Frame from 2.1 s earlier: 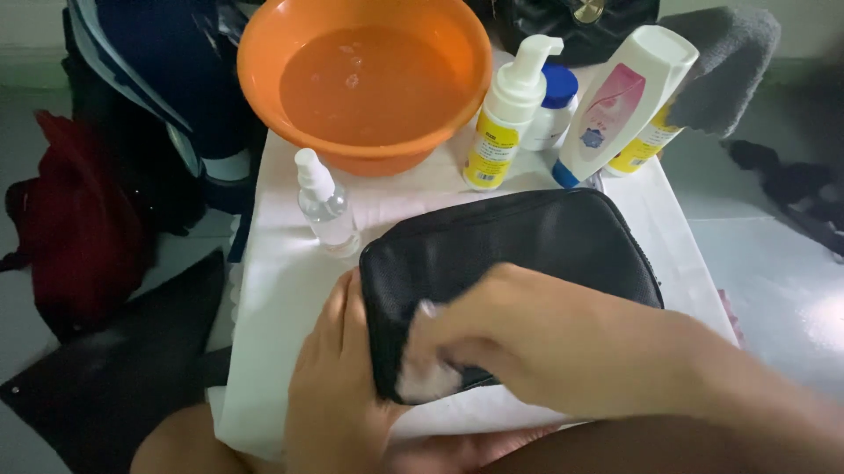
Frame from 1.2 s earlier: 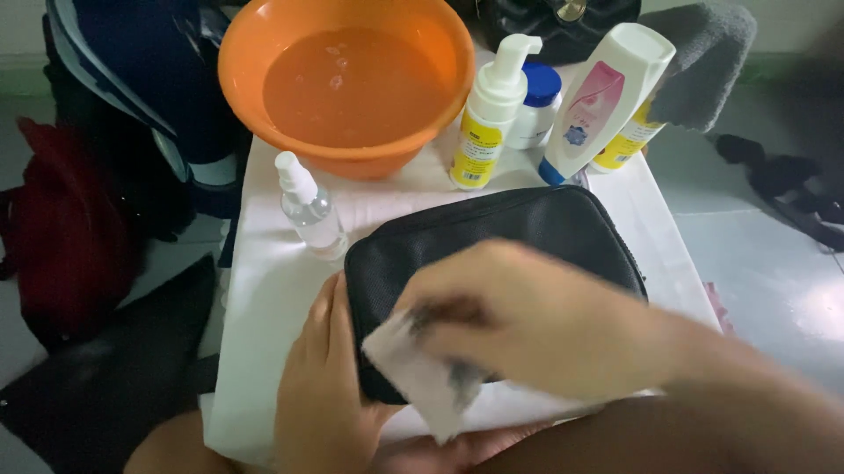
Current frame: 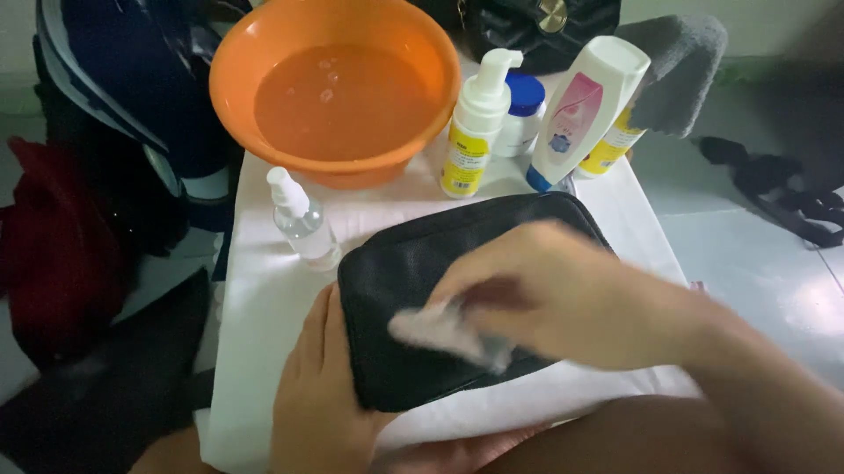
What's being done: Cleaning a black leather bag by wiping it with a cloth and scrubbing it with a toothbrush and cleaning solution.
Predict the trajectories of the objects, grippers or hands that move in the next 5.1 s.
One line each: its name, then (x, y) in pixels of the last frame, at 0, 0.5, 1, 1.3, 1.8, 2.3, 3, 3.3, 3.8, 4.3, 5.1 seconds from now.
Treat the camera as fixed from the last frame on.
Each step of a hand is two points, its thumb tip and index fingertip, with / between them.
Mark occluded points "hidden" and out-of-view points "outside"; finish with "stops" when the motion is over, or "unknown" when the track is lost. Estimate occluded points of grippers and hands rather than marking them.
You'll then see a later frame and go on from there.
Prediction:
small stained pale pink cloth: (451, 334) (667, 249) stops
white bottle with pink label and blue cap: (584, 113) (584, 113) (586, 107) (651, 74) (455, 252) (252, 247) (233, 266) (243, 268) (215, 282) (261, 267) (293, 203)
left hand: (415, 392)/(341, 292) (409, 398)/(338, 289) (417, 389)/(344, 286) (431, 416)/(329, 282) (508, 349)/(496, 288) (352, 217)/(297, 168) (313, 226)/(284, 197) (331, 227)/(296, 198) (350, 226)/(331, 188) (344, 238)/(338, 198) (461, 238)/(438, 182)
right hand: (493, 326)/(444, 317) (680, 223)/(677, 204) (600, 86)/(629, 11) (655, 53)/outside (545, 230)/(532, 28) (463, 293)/(421, 241) (409, 288)/(400, 257) (406, 288)/(405, 254) (415, 285)/(406, 257) (469, 258)/(446, 237) (555, 171)/(544, 129)

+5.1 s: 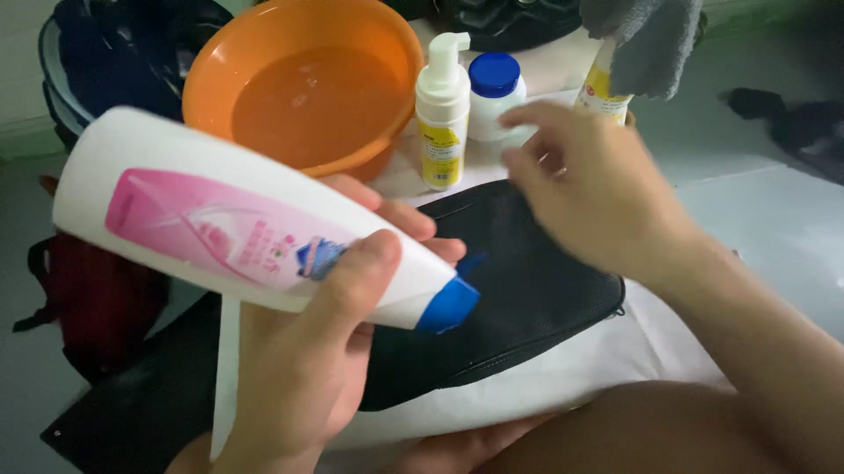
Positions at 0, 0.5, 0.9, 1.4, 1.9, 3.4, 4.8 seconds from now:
white bottle with pink label and blue cap: (257, 226) (423, 158) (465, 109) (419, 51) (267, 85) (279, 177) (50, 327)
left hand: (389, 254)/(373, 198) (552, 218)/(526, 158) (591, 157)/(589, 125) (538, 97)/(515, 51) (410, 111)/(356, 45) (370, 157)/(354, 126) (28, 278)/(59, 258)
right hand: (519, 165)/(507, 123) (575, 114)/(567, 71) (611, 89)/(614, 36) (603, 94)/(589, 61) (588, 108)/(563, 81) (471, 246)/(463, 236) (473, 184)/(451, 173)

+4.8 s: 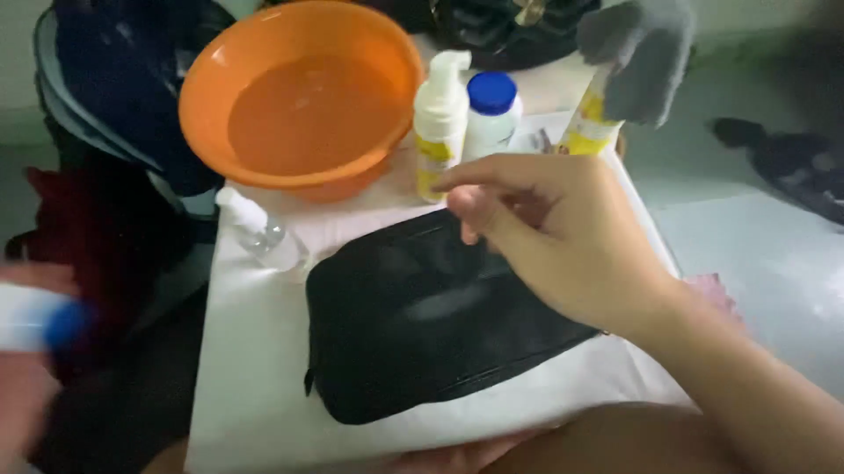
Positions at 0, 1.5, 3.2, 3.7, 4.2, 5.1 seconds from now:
white bottle with pink label and blue cap: (20, 319) (36, 311) outside outside outside outside
left hand: outside/(34, 247) (134, 310)/(136, 300) (276, 383)/(278, 318) (265, 378)/(283, 317) (249, 360)/(261, 325) (261, 361)/(268, 336)
right hand: (467, 193)/(445, 180) (476, 186)/(448, 173) outside outside outside (574, 188)/(580, 182)

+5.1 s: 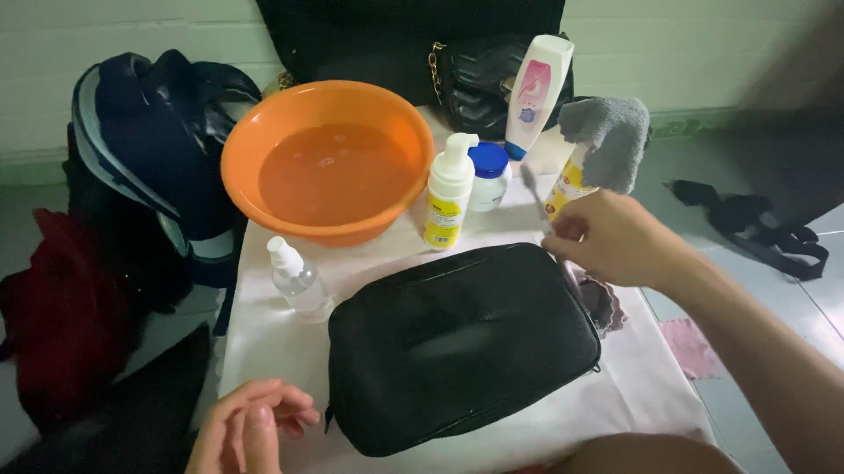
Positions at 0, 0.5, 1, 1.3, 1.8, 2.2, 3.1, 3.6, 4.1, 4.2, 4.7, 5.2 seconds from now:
purple and white toothbrush: (547, 226) (487, 356) (365, 376) (348, 405) (325, 384) (321, 400) (354, 394) (334, 387) (309, 371) (346, 375) (345, 385) (314, 370)
left hand: (268, 410)/(273, 385) (436, 460)/(426, 365) (270, 427)/(301, 393) (286, 442)/(316, 423) (285, 414)/(314, 398) (277, 408)/(307, 399) (300, 406)/(328, 389) (285, 383)/(316, 373) (276, 377)/(305, 368) (292, 385)/(323, 377) (286, 385)/(315, 373) (283, 367)/(310, 365)
right hand: (555, 248)/(559, 242) (496, 409)/(478, 394) (496, 383)/(463, 354) (555, 269)/(538, 248) (554, 269)/(537, 258) (552, 274)/(535, 259) stops

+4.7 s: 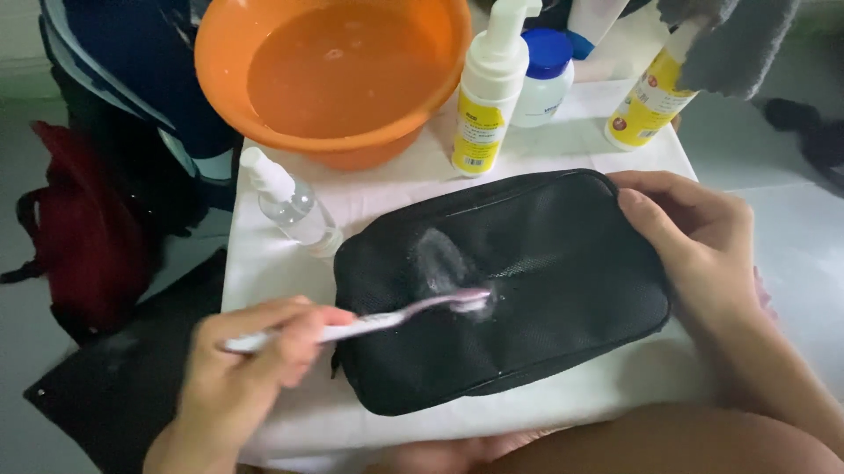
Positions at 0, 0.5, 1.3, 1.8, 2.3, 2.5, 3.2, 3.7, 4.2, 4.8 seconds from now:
purple and white toothbrush: (365, 324) (330, 306) (359, 312) (331, 308) (330, 287) (320, 288) (340, 280) (364, 300) (359, 314) (351, 294)
left hand: (296, 321)/(331, 309) (293, 301)/(326, 300) (290, 304)/(324, 303) (279, 288)/(315, 296) (278, 277)/(326, 293) (264, 269)/(314, 290) (287, 279)/(333, 293) (297, 284)/(338, 301) (282, 295)/(326, 310) (290, 286)/(333, 299)

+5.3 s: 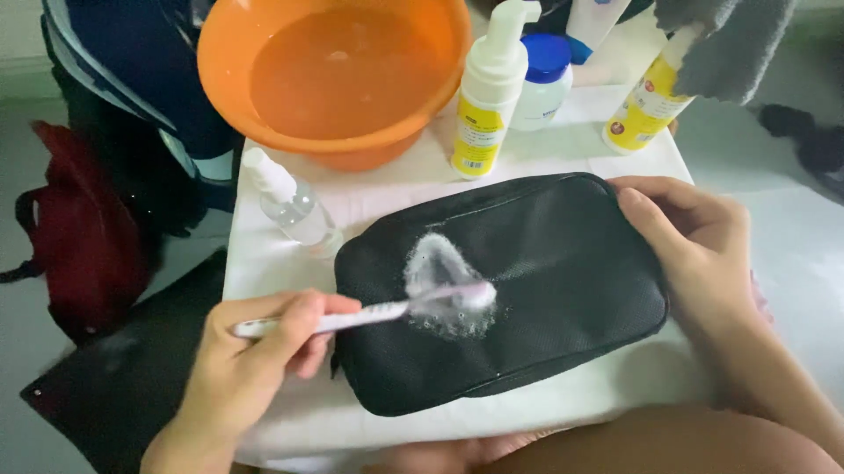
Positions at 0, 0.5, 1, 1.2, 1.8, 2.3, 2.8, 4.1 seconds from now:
purple and white toothbrush: (369, 313) (347, 309) (328, 295) (332, 303) (355, 309) (330, 296) (344, 290) (329, 290)
left hand: (293, 296)/(336, 313) (286, 287)/(326, 304) (289, 288)/(326, 295) (286, 288)/(323, 295) (286, 286)/(324, 299) (284, 275)/(322, 286) (298, 286)/(335, 297) (289, 275)/(327, 294)

